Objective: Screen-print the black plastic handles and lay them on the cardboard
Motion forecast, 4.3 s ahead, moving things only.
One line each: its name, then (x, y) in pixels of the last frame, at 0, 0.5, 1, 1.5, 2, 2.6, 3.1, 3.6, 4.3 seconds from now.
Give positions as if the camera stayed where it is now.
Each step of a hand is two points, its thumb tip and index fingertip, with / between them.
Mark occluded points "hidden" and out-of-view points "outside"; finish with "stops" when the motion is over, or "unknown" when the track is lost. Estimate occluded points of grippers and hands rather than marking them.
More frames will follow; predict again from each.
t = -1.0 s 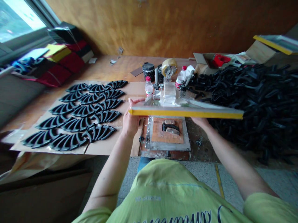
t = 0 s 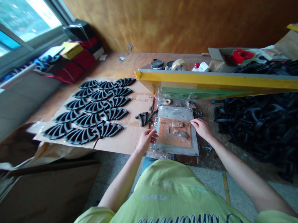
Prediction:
screen-printing frame with green mesh: (200, 88) (200, 88) (200, 88) (200, 88) (200, 88) (200, 88) (200, 88) (183, 127) (174, 129)
small ink squeegee: (185, 104) (185, 104) (185, 104) (185, 104) (185, 104) (185, 104) (185, 104) (185, 104) (178, 140)
black plastic handle: (152, 116) (143, 115) (143, 115) (133, 125) (136, 123) (137, 118) hidden hidden (137, 119)
black plastic handle: hidden hidden hidden hidden (219, 119) (232, 125) (176, 130) hidden hidden
left hand: (156, 129)/(156, 134) (151, 116)/(149, 117) (151, 119)/(148, 120) (132, 127)/(133, 125) (137, 123)/(135, 122) (138, 124)/(136, 121) (145, 110)/(143, 107) (146, 115)/(153, 119) (156, 133)/(154, 128)
right hand: (193, 122)/(190, 123) (209, 122)/(207, 123) (213, 126)/(211, 127) (216, 127)/(214, 127) (217, 121)/(220, 118) (228, 123)/(235, 124) (179, 130)/(174, 128) (201, 119)/(198, 115) (181, 134)/(177, 136)

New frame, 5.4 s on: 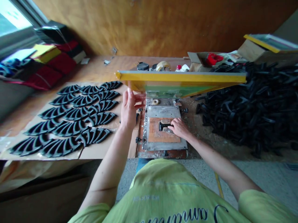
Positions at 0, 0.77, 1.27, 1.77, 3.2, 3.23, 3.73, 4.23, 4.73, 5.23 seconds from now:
screen-printing frame with green mesh: (176, 85) (176, 82) (176, 82) (176, 82) (163, 127) (164, 127) (164, 125) (165, 127) (175, 83) (183, 83)
small ink squeegee: hidden hidden hidden hidden (161, 114) (161, 115) (164, 126) (162, 108) hidden hidden
black plastic handle: (165, 126) (117, 130) (122, 124) stops
black plastic handle: hidden (202, 108) (203, 107) (200, 113) hidden hidden hidden hidden (165, 126) (134, 132)
left hand: (130, 93)/(138, 93) (122, 127)/(125, 133) (124, 126)/(123, 132) (124, 136)/(126, 141) (146, 134)/(143, 128) (146, 134)/(143, 128) (146, 134)/(144, 129) (143, 129)/(143, 126) (129, 89)/(138, 90) (140, 132)/(142, 137)
right hand: (169, 126)/(172, 126) (201, 115)/(202, 111) (207, 112)/(204, 110) (203, 117)/(202, 116) (163, 117)/(160, 114) (164, 119)/(161, 117) (170, 128)/(163, 129) (167, 107)/(166, 97) (169, 127)/(171, 126) (169, 132)/(166, 132)

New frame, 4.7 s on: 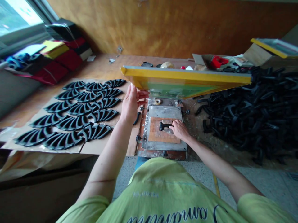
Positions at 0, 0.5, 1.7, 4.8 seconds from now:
screen-printing frame with green mesh: (178, 84) (186, 84) (186, 84) (166, 125)
black plastic handle: (137, 117) (137, 117) (137, 116) (139, 84)
black plastic handle: (133, 118) (133, 118) (134, 118) (136, 84)
black plastic handle: (129, 120) (129, 120) (129, 119) (132, 85)
black plastic handle: (123, 123) (123, 123) (123, 123) (128, 85)
black plastic handle: (166, 126) (135, 130) (118, 127) (124, 87)
left hand: (133, 86)/(141, 89) (141, 130)/(143, 135) (137, 121)/(132, 121) (148, 127)/(144, 122)
right hand: (170, 127)/(172, 127) (170, 132)/(166, 132) (206, 123)/(201, 122) (165, 119)/(165, 116)

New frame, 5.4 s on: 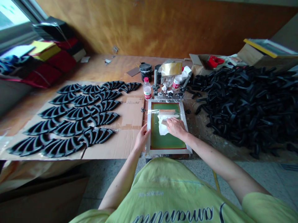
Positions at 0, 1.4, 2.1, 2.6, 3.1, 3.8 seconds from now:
screen-printing frame with green mesh: (168, 126) (184, 94) (182, 86) (182, 86) (172, 127) (167, 126)
small ink squeegee: (168, 123) hidden hidden hidden (169, 105) (172, 129)
black plastic handle: hidden (171, 128) (132, 127) (134, 135) stops
black plastic handle: hidden hidden (213, 124) (173, 126) hidden hidden
left hand: (151, 130)/(147, 125) (139, 93)/(146, 95) (138, 131)/(136, 135) (138, 99)/(140, 104) (145, 123)/(148, 123) (149, 132)/(148, 129)
right hand: (169, 125)/(168, 124) (179, 120)/(181, 120) (210, 125)/(210, 122) (179, 127)/(173, 124) (187, 116)/(185, 117) (172, 131)/(170, 133)

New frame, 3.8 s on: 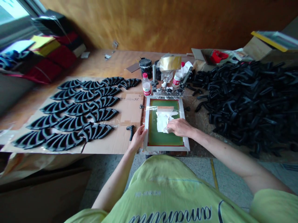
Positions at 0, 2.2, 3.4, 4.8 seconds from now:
screen-printing frame with green mesh: (166, 123) (179, 82) (172, 114) (166, 123)
small ink squeegee: (169, 126) hidden (168, 94) (166, 126)
left hand: (147, 129)/(146, 126) (131, 124)/(131, 128) (132, 106)/(143, 110) (149, 129)/(146, 125)
right hand: (170, 128)/(168, 130) (205, 118)/(204, 116) (161, 132)/(163, 126) (170, 125)/(167, 127)

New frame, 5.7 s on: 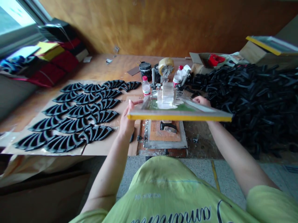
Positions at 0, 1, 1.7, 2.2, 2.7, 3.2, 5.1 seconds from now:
screen-printing frame with green mesh: (174, 108) (181, 84) (177, 84) (166, 125) (166, 125) (166, 126) (178, 83)
small ink squeegee: (168, 93) (168, 93) (168, 93) (168, 93) (167, 125) (165, 110) hidden
black plastic handle: (168, 126) hidden hidden (121, 137) (121, 137) (121, 137) hidden
black plastic handle: hidden (210, 116) (165, 126) hidden hidden hidden hidden
right hand: (191, 100)/(190, 103) (207, 119)/(209, 117) (170, 128)/(163, 125) (175, 111)/(175, 101) (170, 129)/(167, 130) (165, 113)/(163, 104) (170, 128)/(164, 125)

